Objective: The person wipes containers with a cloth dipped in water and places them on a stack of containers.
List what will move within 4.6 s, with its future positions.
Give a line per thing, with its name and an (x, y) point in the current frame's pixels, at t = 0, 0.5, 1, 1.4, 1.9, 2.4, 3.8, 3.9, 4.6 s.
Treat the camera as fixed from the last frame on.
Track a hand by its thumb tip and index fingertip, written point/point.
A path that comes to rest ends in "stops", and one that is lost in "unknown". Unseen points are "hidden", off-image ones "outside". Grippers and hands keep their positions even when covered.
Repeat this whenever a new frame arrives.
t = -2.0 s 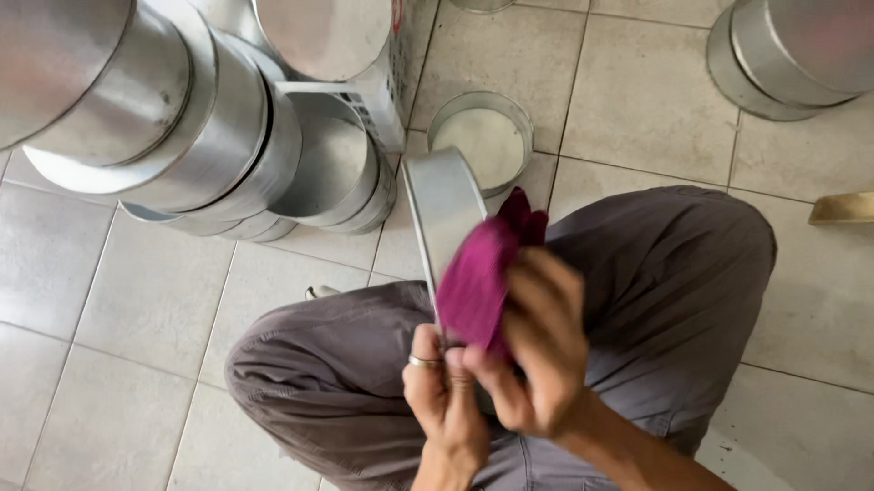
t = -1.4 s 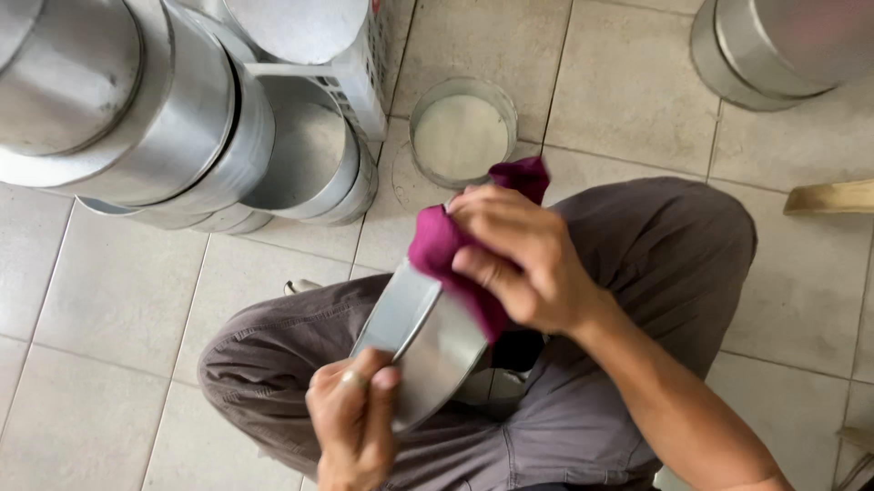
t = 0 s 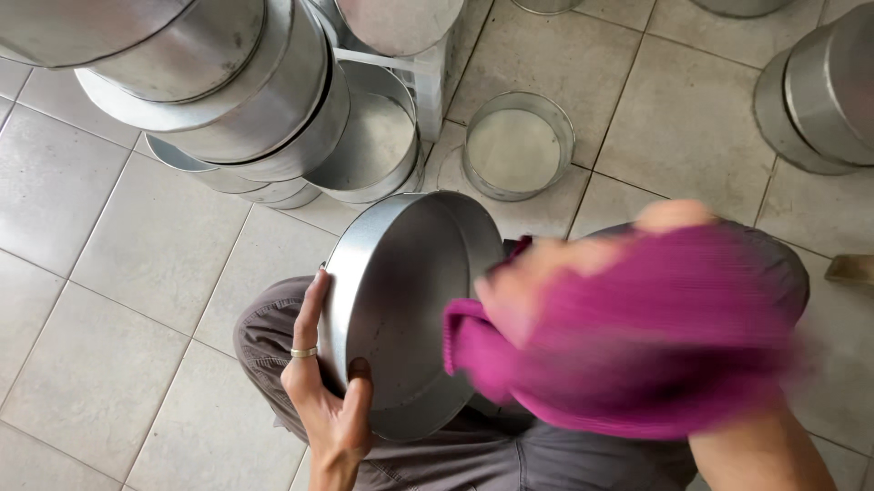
round metal cake pan: (410, 314) (431, 327) (438, 329) (448, 283) (497, 336) (451, 349) (430, 306) (442, 327) (443, 314)
magenta cloth: (635, 334) (533, 293) (509, 324) (514, 312) (574, 299) (524, 334) (466, 332) (532, 336) (539, 317)
left hand: (362, 377)/(319, 284) (389, 381)/(354, 286) (384, 379)/(347, 291) (400, 344)/(362, 273) (428, 360)/(398, 286) (396, 363)/(372, 295) (388, 346)/(356, 274) (397, 338)/(376, 266) (396, 345)/(369, 273)
right hand: (509, 328)/(556, 296) (458, 291)/(453, 248) (453, 286)/(434, 263) (420, 394)/(396, 366) (464, 305)/(450, 274) (460, 270)/(434, 271) (495, 361)/(484, 355) (487, 283)/(489, 278) (493, 264)/(491, 264)

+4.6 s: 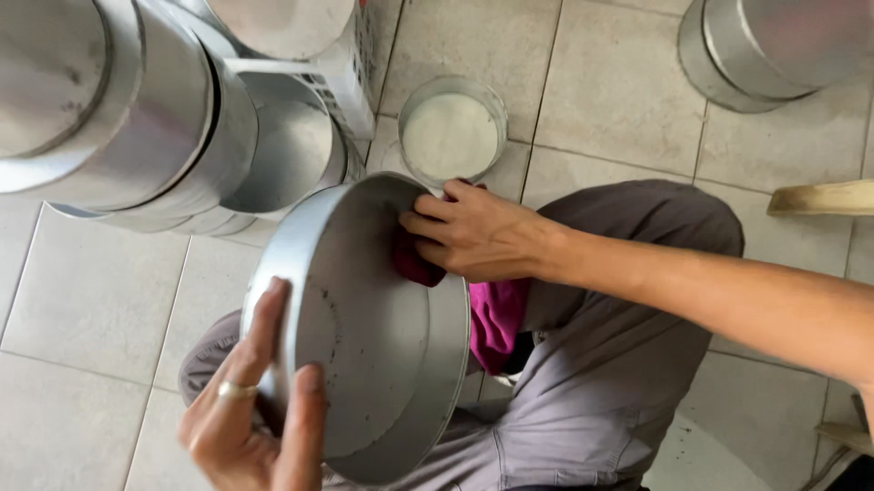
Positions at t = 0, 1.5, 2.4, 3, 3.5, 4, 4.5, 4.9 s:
round metal cake pan: (362, 327) (344, 321) (344, 342) (372, 350) (351, 254) (416, 256) (346, 320) (393, 344)
magenta cloth: (489, 303) (419, 251) (409, 261) (425, 273) (425, 283) (544, 168) (518, 247) (364, 307)
left hand: (312, 371)/(273, 299) (363, 442)/(287, 393) (293, 395)/(277, 312) (350, 451)/(333, 383) (402, 412)/(389, 442) (373, 406)/(379, 332) (248, 405)/(267, 352) (316, 379)/(334, 337)
right hand: (435, 257)/(434, 256) (416, 210)/(415, 203) (417, 243)/(423, 234) (416, 217)/(426, 202) (377, 289)/(363, 282) (467, 234)/(504, 192) (537, 241)/(536, 219) (400, 345)/(372, 298)

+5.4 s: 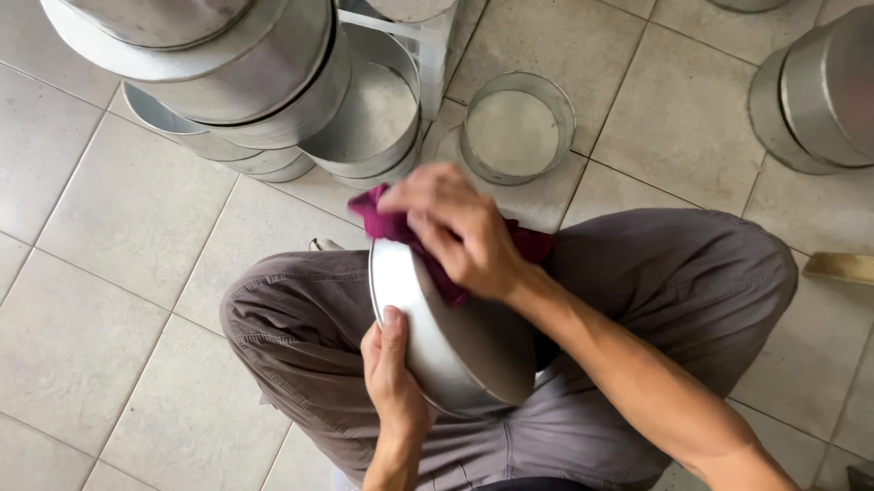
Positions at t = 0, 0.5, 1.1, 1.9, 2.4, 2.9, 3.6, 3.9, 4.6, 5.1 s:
round metal cake pan: (448, 330) (460, 330) (446, 340) (437, 361) (436, 340) (456, 347) (499, 276) (480, 212) (427, 298) (413, 288)
magenta cloth: (423, 239) (459, 236) (530, 223) (495, 227) (490, 225) (501, 222) (562, 158) (570, 208) (508, 216) (500, 198)
left hand: (389, 321)/(415, 336) (400, 356)/(412, 382) (365, 285)/(381, 293) (342, 359)/(357, 341) (349, 368)/(357, 369) (411, 325)/(404, 337) (478, 284)/(480, 266) (452, 281)/(455, 242) (378, 354)/(369, 332) (355, 341)/(353, 320)
right hand: (415, 234)/(388, 220) (422, 208)/(414, 222) (453, 241)/(444, 225) (408, 282)/(392, 287) (481, 202)/(465, 213) (534, 259)/(496, 241) (604, 149)/(567, 152) (551, 293)/(511, 271) (489, 160)/(471, 174) (475, 234)/(475, 194)

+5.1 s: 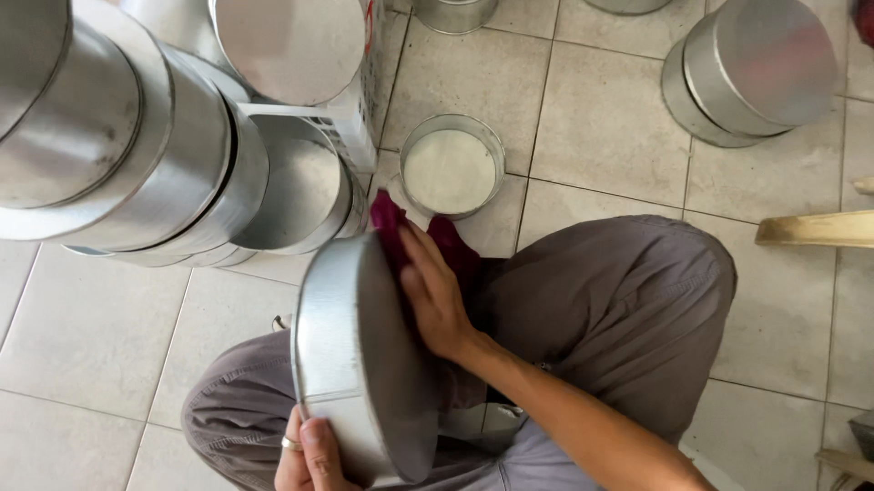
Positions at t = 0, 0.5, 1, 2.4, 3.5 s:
round metal cake pan: (366, 355) (333, 356) (368, 362) (412, 362) (328, 342)
magenta cloth: (430, 248) (419, 298) (399, 215) (406, 305) (426, 290)
left hand: (313, 428)/(312, 402) (267, 441)/(279, 409) (321, 441)/(312, 428) (345, 387)/(311, 336) (281, 422)/(242, 372)
right hand: (412, 290)/(407, 248) (420, 359)/(403, 320) (409, 194)/(382, 181) (387, 281)/(368, 263) (423, 371)/(398, 397)

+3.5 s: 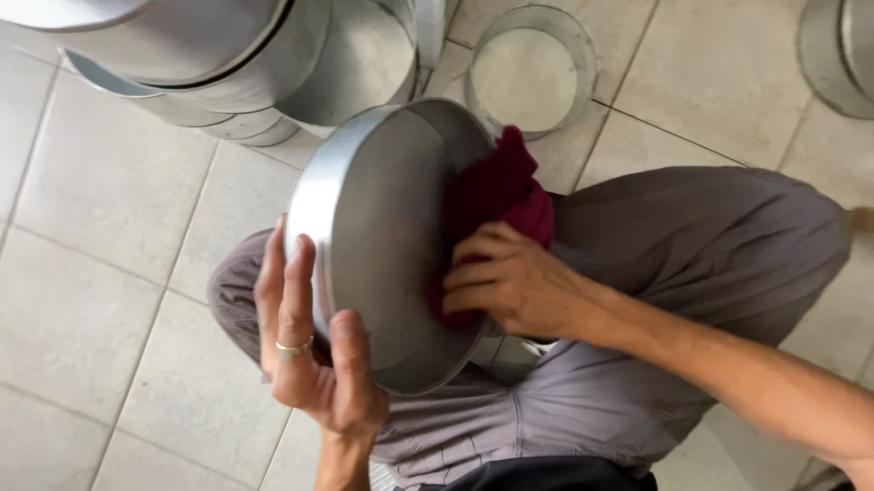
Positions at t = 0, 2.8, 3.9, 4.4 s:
round metal cake pan: (389, 245) outside hidden hidden
magenta cloth: (494, 211) (550, 180) (816, 103) (686, 135)
small metal pan of soapy water: (530, 71) (530, 71) (530, 71) (546, 60)
right hand: (473, 298)/(443, 319) (593, 129)/(586, 109) outside (626, 127)/(617, 109)

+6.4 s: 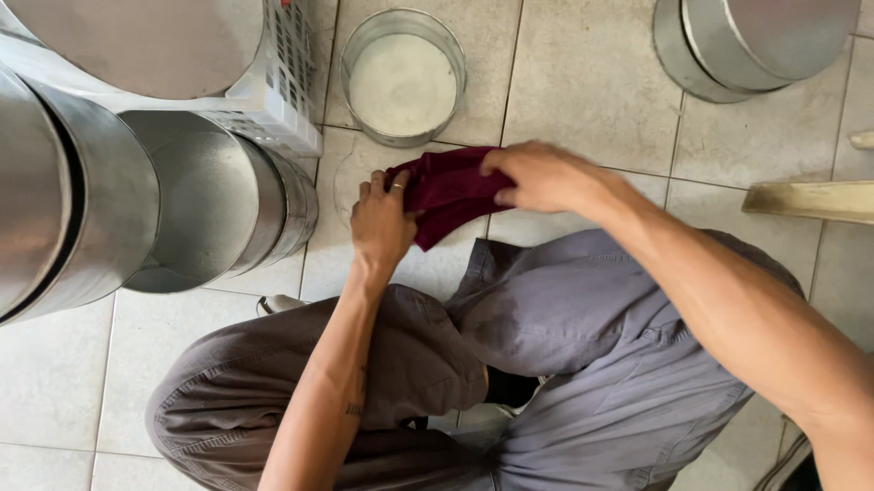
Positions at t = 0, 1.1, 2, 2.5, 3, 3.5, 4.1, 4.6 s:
magenta cloth: (444, 191) (496, 196) stops
round metal pan with shiny base: (770, 38) (768, 15) (776, 27) (767, 26) (659, 65) (632, 76) (630, 93) (606, 66)
dull round metal pan: (683, 65) (683, 65) (694, 64) (686, 63) (609, 102) (611, 114) (785, 205) (785, 205)
left hand: (419, 218)/(406, 183) (427, 217)/(417, 195) (477, 248)/(483, 198) (457, 220)/(449, 183) (510, 196)/(499, 157) (579, 133)/(529, 111) (577, 130)/(536, 101) (500, 91)/(414, 12)
right hand: (501, 211)/(492, 186) (794, 5)/(855, 8) (790, 61)/(818, 76) (799, 63)/(821, 52) (721, 96)/(746, 60) (702, 83)/(719, 36) (684, 79)/(706, 68) unknown

